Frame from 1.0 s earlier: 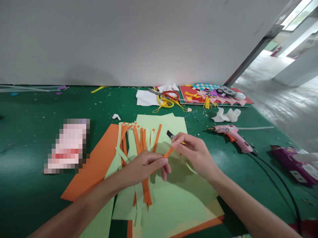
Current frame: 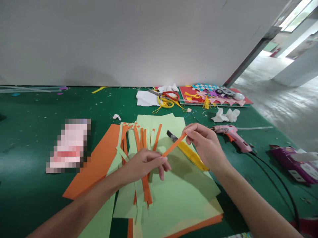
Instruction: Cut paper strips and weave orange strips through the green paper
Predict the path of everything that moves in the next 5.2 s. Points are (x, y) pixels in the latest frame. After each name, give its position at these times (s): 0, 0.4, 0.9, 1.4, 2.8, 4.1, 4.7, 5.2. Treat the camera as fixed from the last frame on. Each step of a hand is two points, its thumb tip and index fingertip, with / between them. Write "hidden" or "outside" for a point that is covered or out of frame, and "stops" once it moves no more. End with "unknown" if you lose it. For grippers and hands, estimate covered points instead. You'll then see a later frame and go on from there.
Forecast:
orange paper strip: (174, 145) (171, 151) (163, 168) (165, 178) stops
orange paper strip: hidden hidden hidden hidden (146, 159) (168, 151) (160, 137) (161, 140)
left hand: (167, 158)/(171, 173) (157, 148)/(156, 170) (134, 126)/(131, 148) (140, 129)/(137, 149) (137, 128)/(135, 145) (163, 158)/(166, 147) (157, 143)/(157, 152) (160, 146)/(155, 156)
right hand: (186, 131)/(186, 136) (178, 135)/(179, 141) (165, 154)/(158, 148) (154, 166)/(155, 169) (154, 164)/(153, 171) (166, 138)/(164, 133) (159, 142)/(159, 148) (162, 137)/(162, 146)

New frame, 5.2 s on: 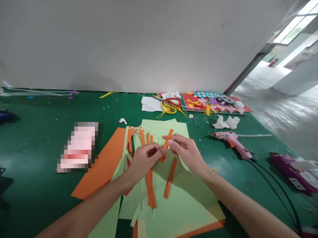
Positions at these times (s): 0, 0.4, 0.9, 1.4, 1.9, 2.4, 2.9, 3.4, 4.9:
orange paper strip: (166, 143) (166, 148) (164, 151) (164, 152) (163, 153) (164, 153) (164, 155) (161, 157) (161, 152)
left hand: (165, 149)/(161, 159) (165, 148)/(161, 153) (165, 148)/(162, 152) (166, 146)/(167, 148) (166, 147)/(172, 145) (166, 147)/(170, 152) (166, 148)/(173, 148) (165, 149)/(171, 150) (164, 147)/(166, 150)
right hand: (168, 141)/(168, 149) (166, 145)/(170, 156) (165, 148)/(167, 158) (166, 145)/(174, 157) (167, 144)/(173, 158) (168, 142)/(175, 157) (167, 145)/(167, 159) (165, 149)/(155, 148) (168, 142)/(168, 147)

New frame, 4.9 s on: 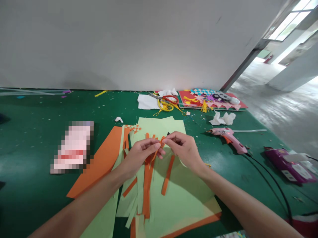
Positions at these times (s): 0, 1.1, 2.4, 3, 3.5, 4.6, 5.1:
left hand: (160, 144)/(163, 147) (160, 145)/(163, 151) (156, 140)/(158, 149) (158, 141)/(160, 151) (157, 139)/(158, 151) (158, 141)/(159, 154) (159, 142)/(159, 156)
right hand: (164, 139)/(165, 144) (162, 143)/(161, 145) (161, 149)/(158, 131) (163, 146)/(159, 133) (163, 145)/(158, 135) (163, 143)/(164, 145) (164, 142)/(165, 146)

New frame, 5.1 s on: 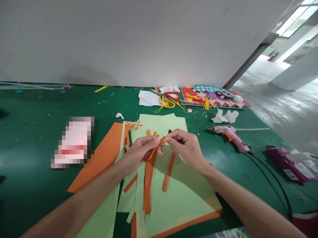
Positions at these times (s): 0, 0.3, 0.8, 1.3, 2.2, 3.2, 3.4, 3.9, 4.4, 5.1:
orange paper strip: (155, 149) (155, 149) (154, 149) (154, 150) (154, 151) (155, 151) (156, 152) (162, 146) (165, 141) (169, 138)
left hand: (160, 139)/(160, 152) (160, 139)/(162, 151) (159, 139)/(161, 152) (160, 139)/(163, 149) (160, 137)/(162, 150) (160, 137)/(163, 149) (161, 139)/(163, 150) (166, 146)/(170, 157) (165, 146)/(167, 159) (165, 146)/(168, 158)
right hand: (165, 139)/(166, 143) (165, 139)/(165, 142) (165, 141)/(163, 141) (164, 141)/(160, 145) (167, 143)/(158, 136) (166, 141)/(159, 136) (164, 141)/(160, 142) (164, 140)/(168, 145) (168, 136)/(171, 140) (178, 129)/(180, 133)

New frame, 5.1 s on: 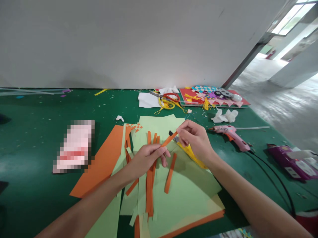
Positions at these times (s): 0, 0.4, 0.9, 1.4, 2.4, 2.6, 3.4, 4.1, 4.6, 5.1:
orange paper strip: (169, 139) (173, 138) (173, 138) (173, 138) (173, 137) (173, 137) (173, 137) (189, 179) (174, 171) (174, 179)
left hand: (166, 147)/(169, 159) (167, 147)/(169, 159) (167, 148)/(169, 162) (167, 148)/(169, 160) (165, 148)/(170, 158) (166, 148)/(169, 162) (165, 149)/(170, 162) (160, 141)/(155, 163) (150, 133)/(150, 156) (143, 128)/(142, 149)
right hand: (178, 130)/(181, 134) (184, 128)/(187, 130) (185, 127)/(188, 129) (185, 127)/(187, 129) (185, 127)/(188, 128) (185, 126)/(188, 128) (184, 126)/(188, 128) (179, 156)/(181, 156) (167, 151)/(164, 152) (164, 156)/(162, 159)

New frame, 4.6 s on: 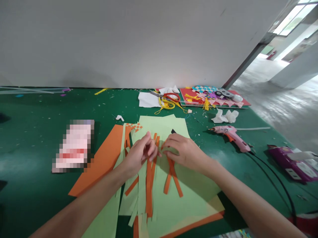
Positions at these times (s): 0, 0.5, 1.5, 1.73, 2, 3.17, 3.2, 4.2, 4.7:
orange paper strip: (173, 172) (173, 179) stops
orange paper strip: (155, 162) (155, 162) (155, 171) (155, 172) (154, 171) (163, 158) (163, 158) (162, 147) (160, 147)
left hand: (150, 133)/(150, 156) (142, 128)/(142, 149) (143, 129)/(141, 147) (144, 130)/(142, 147) (142, 129)/(141, 147) (168, 153)/(167, 156) (169, 153)/(167, 156) (163, 144)/(162, 149) (162, 142)/(162, 148)
right hand: (167, 151)/(164, 152) (164, 156)/(161, 159) (162, 156)/(161, 158) (161, 158)/(157, 157) (162, 156)/(159, 157) (176, 135)/(173, 136) (176, 134)/(173, 136) (165, 146)/(165, 153) (159, 151)/(161, 155)

